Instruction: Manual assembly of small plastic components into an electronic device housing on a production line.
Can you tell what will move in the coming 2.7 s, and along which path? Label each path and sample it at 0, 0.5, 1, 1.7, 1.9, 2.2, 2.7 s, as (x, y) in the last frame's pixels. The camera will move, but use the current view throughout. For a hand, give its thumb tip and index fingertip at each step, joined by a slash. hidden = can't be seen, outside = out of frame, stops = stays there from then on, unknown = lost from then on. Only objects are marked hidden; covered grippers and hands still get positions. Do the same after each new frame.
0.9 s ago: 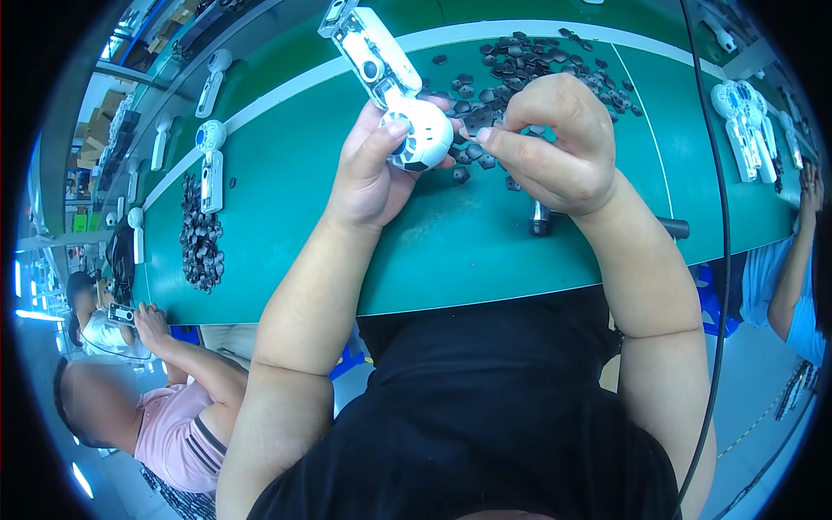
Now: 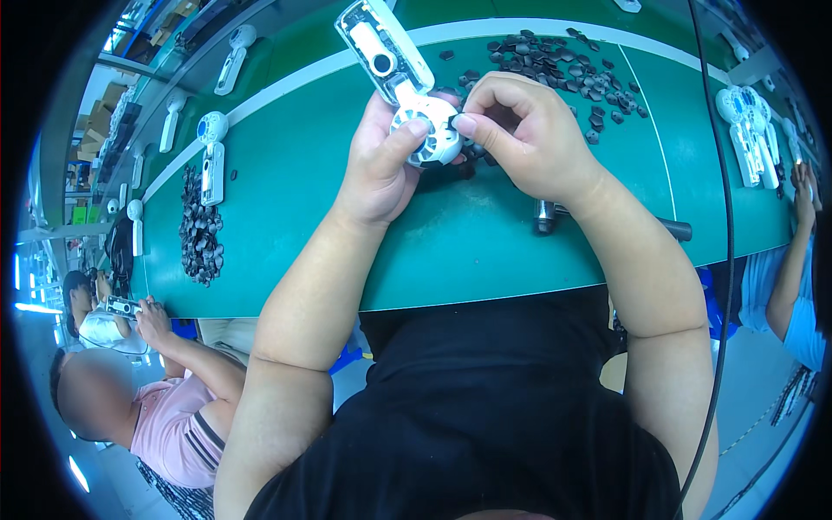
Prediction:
small black plastic piece: (454, 121) (447, 136) (446, 138) (461, 127) (478, 122) (483, 142) (460, 132)
right hand: (458, 126)/(473, 127) (450, 140)/(473, 144) (454, 142)/(473, 139) (472, 136)/(471, 125) (482, 138)/(480, 135) (469, 158)/(485, 149) (460, 147)/(477, 131)

